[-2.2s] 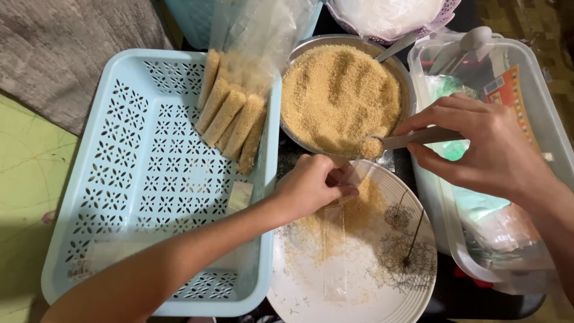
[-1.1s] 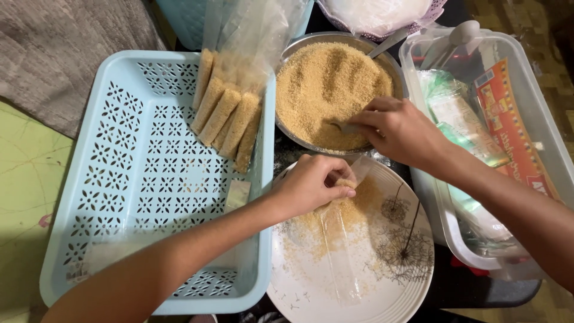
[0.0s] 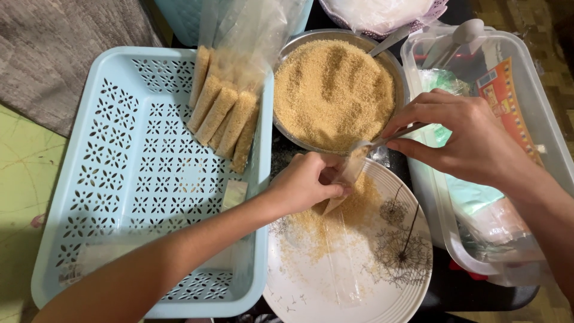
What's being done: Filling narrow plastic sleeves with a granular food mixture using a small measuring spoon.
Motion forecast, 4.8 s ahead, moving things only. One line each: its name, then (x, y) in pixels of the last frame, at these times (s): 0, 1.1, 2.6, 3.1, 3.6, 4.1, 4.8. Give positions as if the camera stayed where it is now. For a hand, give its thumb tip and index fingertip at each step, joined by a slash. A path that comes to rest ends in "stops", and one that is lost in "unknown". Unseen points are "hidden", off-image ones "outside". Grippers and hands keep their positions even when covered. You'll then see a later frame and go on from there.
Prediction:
small grey measuring spoon: (393, 136) (390, 125) (355, 133) (393, 137) (390, 137) (361, 116) (394, 128)
left hand: (353, 192)/(345, 187) (353, 193)/(354, 184) (355, 191)/(354, 179) (354, 192)/(352, 183) (352, 193)/(357, 177) (356, 197)/(356, 184) (357, 196)/(354, 179)
right hand: (390, 144)/(383, 137) (385, 128)/(379, 119) (356, 134)/(354, 128) (391, 142)/(380, 129) (388, 146)/(380, 141) (365, 113)/(364, 111) (389, 133)/(385, 123)

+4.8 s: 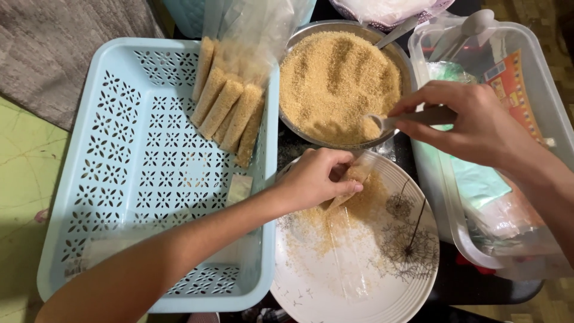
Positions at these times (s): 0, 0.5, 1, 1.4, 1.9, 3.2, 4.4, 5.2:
small grey measuring spoon: (404, 120) (397, 135) (352, 119) (402, 121) (397, 144) (374, 96) (400, 122) (429, 117)
narrow clear plastic sleeve: (339, 199) (341, 196) (343, 196) (342, 196) (345, 194) (351, 203) (348, 195) (348, 189)
left hand: (364, 190)/(361, 173) (362, 189)/(361, 178) (362, 187)/(363, 172) (362, 189)/(364, 171) (364, 189)/(353, 186) (368, 200)/(365, 193) (368, 183)/(367, 163) (368, 183)/(373, 164)
right hand: (398, 126)/(394, 116) (406, 140)/(400, 133) (345, 127)/(341, 118) (406, 120)/(396, 114) (408, 146)/(402, 140) (376, 106)/(365, 92) (400, 127)/(385, 114) (430, 124)/(416, 105)

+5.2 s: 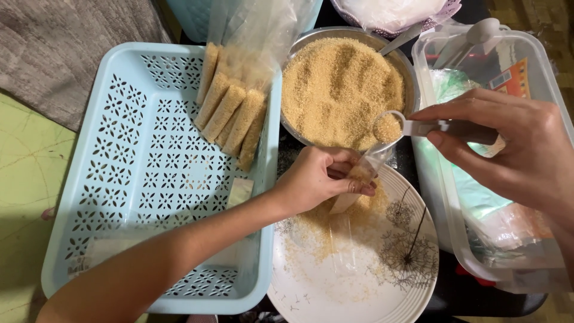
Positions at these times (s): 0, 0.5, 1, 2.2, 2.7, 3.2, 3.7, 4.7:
small grey measuring spoon: (429, 128) (422, 133) (400, 107) (425, 112) (432, 120) (435, 126) (427, 133) (420, 134)
right hand: (429, 135)/(415, 115) (432, 135)/(418, 121) (409, 115)/(396, 98) (422, 121)/(409, 101) (423, 124)/(414, 106) (435, 132)/(423, 116) (428, 132)/(420, 121) (429, 132)/(417, 124)

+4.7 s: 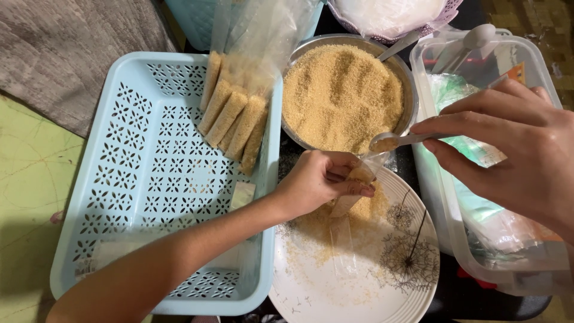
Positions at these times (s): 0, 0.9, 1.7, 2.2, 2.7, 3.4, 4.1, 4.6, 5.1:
small grey measuring spoon: (417, 138) (367, 105) (415, 115) (416, 135) (390, 110) (368, 127) stops
narrow clear plastic sleeve: (345, 201) (344, 204) (345, 201) (346, 202) (346, 201) (362, 161) (360, 158) (367, 176) (369, 173)
left hand: (370, 196)/(373, 181) (376, 194)/(372, 177) (369, 191)/(372, 177) (370, 196)/(371, 181) (371, 191)/(375, 174) (349, 156)/(346, 181) (371, 175)/(385, 167) (377, 206)/(381, 192) (381, 199)/(376, 188)
right hand: (425, 136)/(413, 128) (372, 105)/(369, 101) (413, 122)/(400, 108) (421, 136)/(415, 125) (393, 112)/(388, 100) (395, 104)/(401, 100) (373, 135)/(368, 126) (401, 132)/(389, 138) (381, 142)/(374, 143)

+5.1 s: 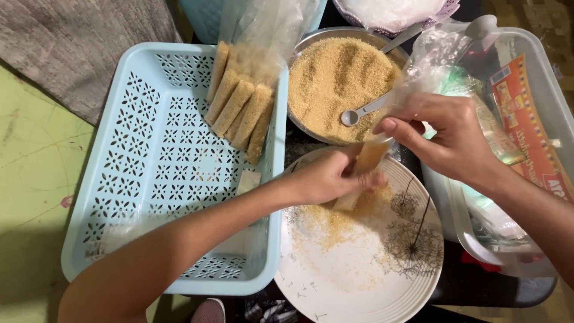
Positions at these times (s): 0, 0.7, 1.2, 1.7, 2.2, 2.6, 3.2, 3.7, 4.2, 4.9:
small grey measuring spoon: (371, 107) (371, 107) (371, 107) (371, 107) (369, 108) (369, 113) (362, 99) (371, 114) (402, 121) (387, 127)
narrow clear plastic sleeve: (371, 156) (369, 154) (363, 184) (344, 209) (343, 212) (342, 213) (341, 211) (332, 207) stops
left hand: (383, 180)/(379, 173) (341, 148)/(349, 128) (346, 151)/(352, 165) (349, 173)/(354, 165) (344, 172)/(349, 152) (350, 177)/(351, 160) (350, 172)/(353, 158) (346, 164)/(347, 149) stops
right hand: (383, 124)/(377, 127) (386, 125)/(370, 140) (374, 150)/(367, 172) (373, 134)/(364, 137) (386, 110)/(372, 97) (376, 116)/(373, 98) (374, 103)/(367, 102) (374, 116)/(368, 111) (398, 124)/(393, 111) (390, 121)/(389, 119)

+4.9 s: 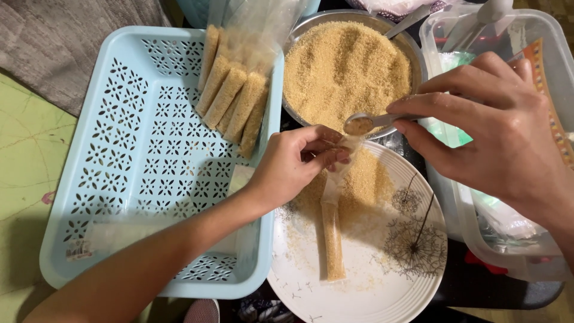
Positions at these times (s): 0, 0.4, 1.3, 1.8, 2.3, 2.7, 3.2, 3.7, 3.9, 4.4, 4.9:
small grey measuring spoon: (390, 118) (384, 123) (370, 102) stops
narrow clear plastic sleeve: (331, 205) (330, 205) (342, 203) (355, 188) (367, 163) (396, 144) (299, 56) (206, 49) (207, 49) (210, 57) (210, 57)
left hand: (344, 161)/(349, 146) (343, 162)/(350, 146) (347, 167)/(354, 152) (356, 194)/(359, 190) (355, 206)/(350, 195) (352, 205)/(356, 175) (353, 208)/(344, 201) (346, 198)/(341, 196) (344, 197)/(339, 196) (317, 184)/(342, 188) (342, 198)/(343, 196)
right hand: (394, 112)/(393, 110) (393, 117)/(394, 115) (377, 132)/(379, 130) (414, 107)/(406, 71) (391, 115)/(377, 116) (428, 113)/(413, 119) outside (210, 9)/(212, 13) (223, 4)/(228, 15) (360, 167)/(370, 172) (372, 195)/(383, 184)

